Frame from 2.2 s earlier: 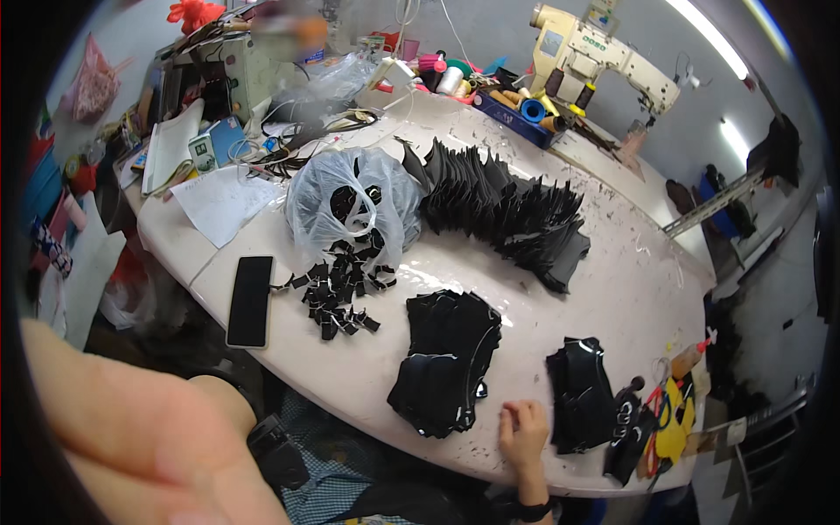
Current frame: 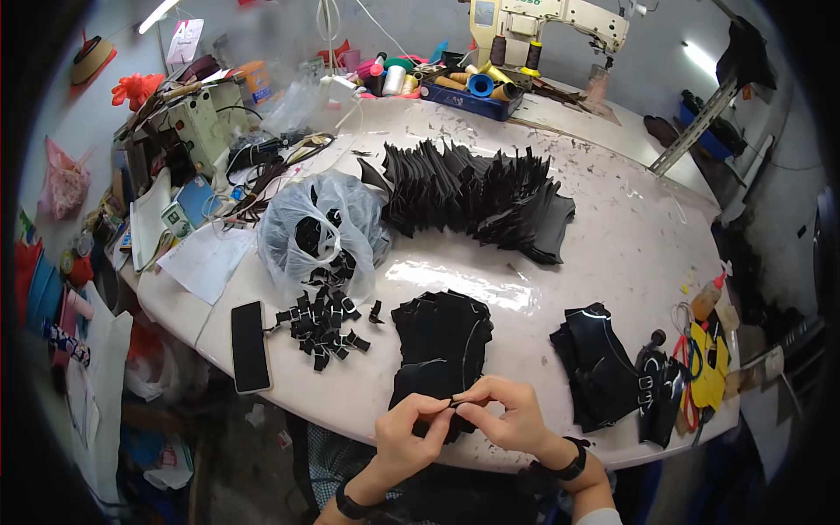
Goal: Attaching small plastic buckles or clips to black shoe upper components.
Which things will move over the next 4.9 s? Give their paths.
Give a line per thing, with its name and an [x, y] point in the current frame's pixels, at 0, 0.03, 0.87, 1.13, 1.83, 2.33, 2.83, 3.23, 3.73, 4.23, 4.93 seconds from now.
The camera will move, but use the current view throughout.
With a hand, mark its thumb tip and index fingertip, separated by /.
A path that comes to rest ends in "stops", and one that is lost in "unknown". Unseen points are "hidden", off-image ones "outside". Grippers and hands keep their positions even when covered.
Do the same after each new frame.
glossy black shoe upper: [440, 354] [440, 354] [445, 355] [460, 377] [451, 342] [447, 341] [446, 353] [448, 351] [499, 419] [554, 375] [464, 354]
small buckle with black strap: [454, 404] [455, 405] [492, 393] [487, 399] [491, 398] [489, 384] [491, 388] [496, 391] [499, 386] [503, 381] [501, 391]
left hand: [451, 412]/[445, 400] [450, 411]/[445, 402] [451, 401]/[425, 366] [448, 392]/[434, 385] [456, 365]/[445, 340] [476, 399]/[474, 377] [480, 396]/[475, 377] [478, 401]/[479, 383] [479, 417]/[488, 400] [488, 386]/[497, 375] [474, 398]/[486, 383]
right hand: [460, 409]/[459, 401] [460, 410]/[460, 402] [493, 399]/[493, 399] [494, 404]/[493, 401] [493, 403]/[491, 399] [495, 391]/[495, 389] [493, 392]/[494, 388] [484, 399]/[492, 394] [491, 395]/[497, 384] [498, 397]/[503, 376] [491, 398]/[498, 382]

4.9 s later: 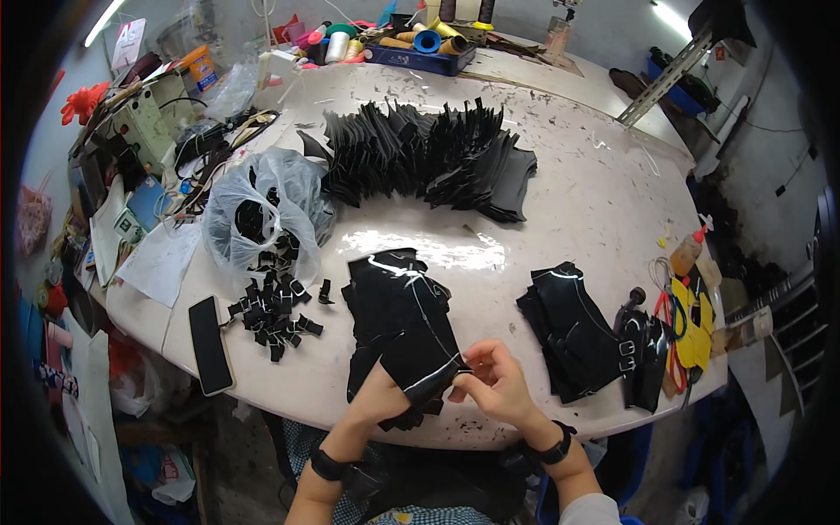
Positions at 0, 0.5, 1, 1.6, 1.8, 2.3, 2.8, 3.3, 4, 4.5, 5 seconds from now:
glossy black shoe upper: [413, 335] [411, 324] [413, 324] [606, 293] [572, 323] [562, 337] stops
glossy black shoe upper: [396, 328] [396, 328] [396, 328] [396, 328] [396, 328] [396, 328] [396, 328] [396, 328] [405, 328] [414, 316] [371, 309]
small buckle with black strap: [463, 370] [461, 369] [461, 375] [538, 372] [562, 370] [616, 362] stops
small buckle with black strap: [325, 291] [325, 291] [325, 291] [325, 291] [325, 291] [324, 296] [417, 373] [425, 385] [449, 359] [440, 359] [426, 380]
left hand: [437, 377]/[448, 361] [443, 365]/[441, 357] [441, 369]/[439, 358] [461, 384]/[464, 361] [444, 367]/[448, 352] [328, 305]/[329, 300] [404, 371]/[407, 363] [416, 386]/[420, 372] [418, 369]/[380, 337] [414, 365]/[393, 359] [375, 344]/[347, 338]
right hand: [457, 376]/[462, 358] [462, 367]/[471, 362] [468, 369]/[471, 367] [625, 320]/[631, 309] [609, 330]/[617, 324] [522, 346]/[524, 341] [418, 390]/[430, 370] [428, 389]/[431, 385] [454, 361]/[458, 360] [445, 359]/[450, 357] [437, 381]/[435, 379]

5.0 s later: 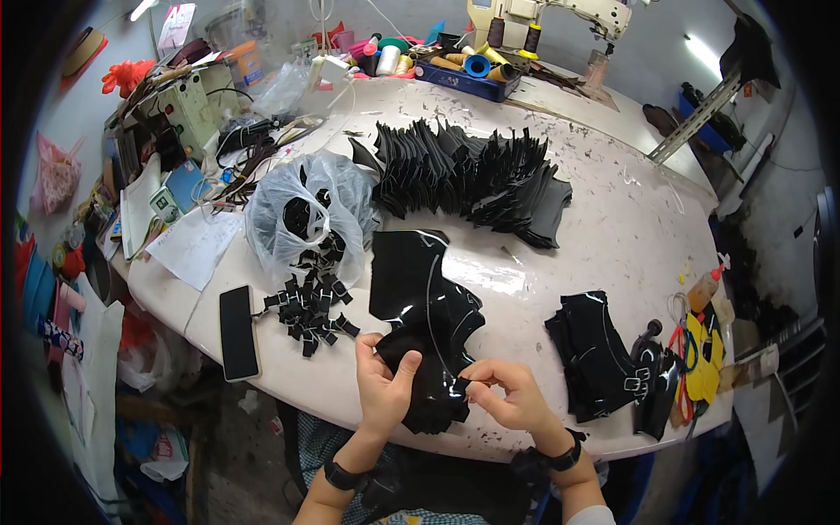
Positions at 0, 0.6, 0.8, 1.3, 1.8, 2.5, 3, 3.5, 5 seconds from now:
glossy black shoe upper: [415, 315] [416, 343] [413, 333] [413, 340] [445, 374] [418, 361] [406, 379] [381, 407] [405, 373]
left hand: [415, 348]/[387, 340] [448, 393]/[447, 371] [449, 393]/[446, 370] [449, 393]/[451, 371] [461, 414]/[464, 394] [444, 394]/[446, 369] [447, 407]/[448, 384] [453, 416]/[460, 396] [442, 415]/[441, 382]
right hand: [469, 389]/[467, 386] [464, 391]/[468, 390] [465, 390]/[469, 389] [459, 389]/[468, 385] [469, 388]/[474, 373] [454, 395]/[455, 384] [460, 397]/[446, 375] [460, 403]/[453, 388] [458, 400]/[457, 388]

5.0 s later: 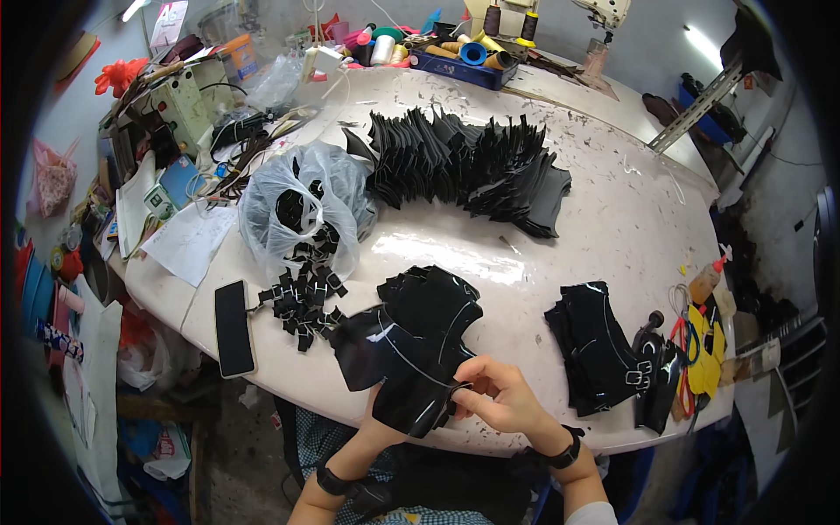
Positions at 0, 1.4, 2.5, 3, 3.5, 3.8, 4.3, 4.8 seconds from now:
glossy black shoe upper: [400, 367] [413, 353] [591, 350] stops
small buckle with black strap: [463, 386] hidden [592, 406] stops
left hand: [440, 410]/[438, 376] [444, 391]/[446, 372] [432, 369]/[432, 358] [321, 277]/[330, 266] [329, 281]/[335, 273] stops
right hand: [455, 395]/[454, 382] [457, 383]/[465, 361] outside unknown

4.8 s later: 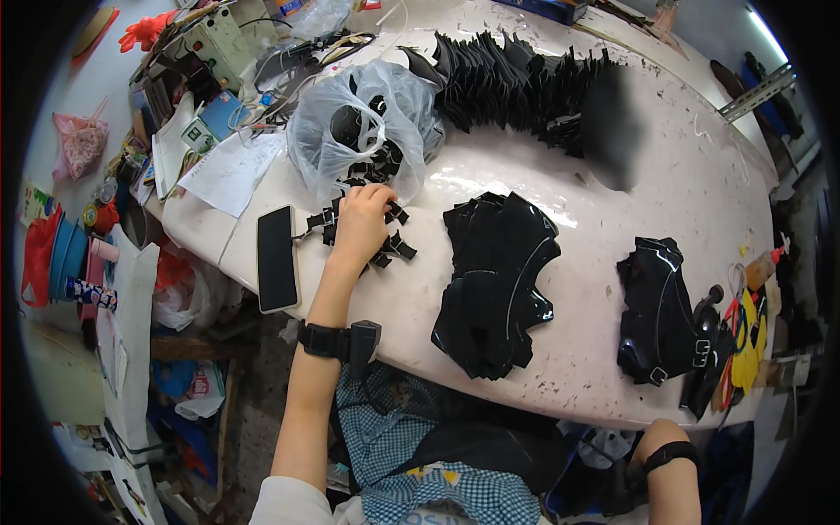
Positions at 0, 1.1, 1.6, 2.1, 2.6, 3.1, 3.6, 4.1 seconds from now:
small buckle with black strap: [395, 211] [489, 282] [541, 339] [554, 341] [556, 343] [545, 365] [542, 362] [527, 388]
left hand: [383, 208]/[392, 200] [473, 281]/[477, 272] [507, 334]/[521, 324] [524, 338]/[535, 327] [532, 342]/[536, 327] [521, 369]/[530, 351] [520, 371]/[526, 352] [518, 390]/[521, 377]
right hand: outside outside outside outside outside [669, 388]/[608, 452] [562, 397]/[587, 392] [519, 397]/[531, 373]

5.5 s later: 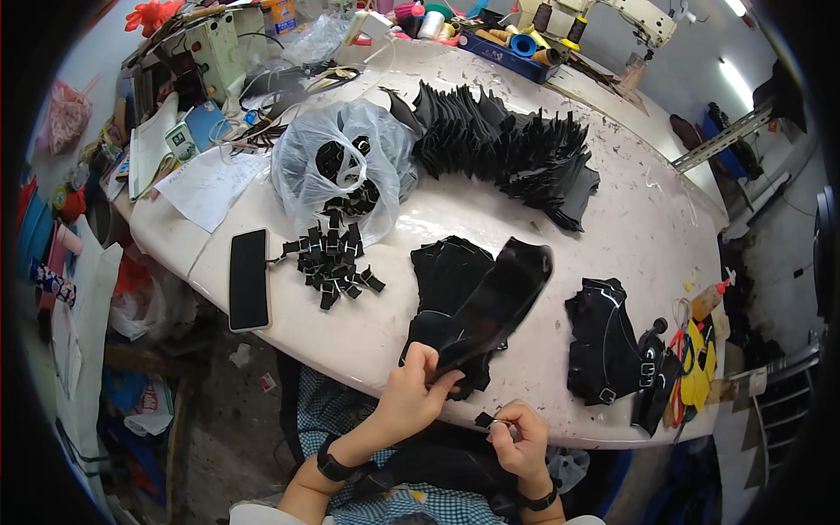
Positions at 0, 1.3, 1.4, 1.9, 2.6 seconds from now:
glossy black shoe upper: [492, 308] [454, 353] [461, 353] [565, 436] [447, 366]
small buckle with black strap: [491, 421] [483, 408] [491, 417] [492, 401] [489, 418]
left hand: [457, 374]/[438, 365] [470, 417]/[470, 399] [475, 419]/[476, 399] [479, 430]/[498, 411] [478, 420]/[488, 387]
right hand: [491, 424]/[495, 424] [472, 416]/[486, 405] [480, 414]/[493, 406] [490, 414]/[500, 397] [480, 419]/[485, 400]

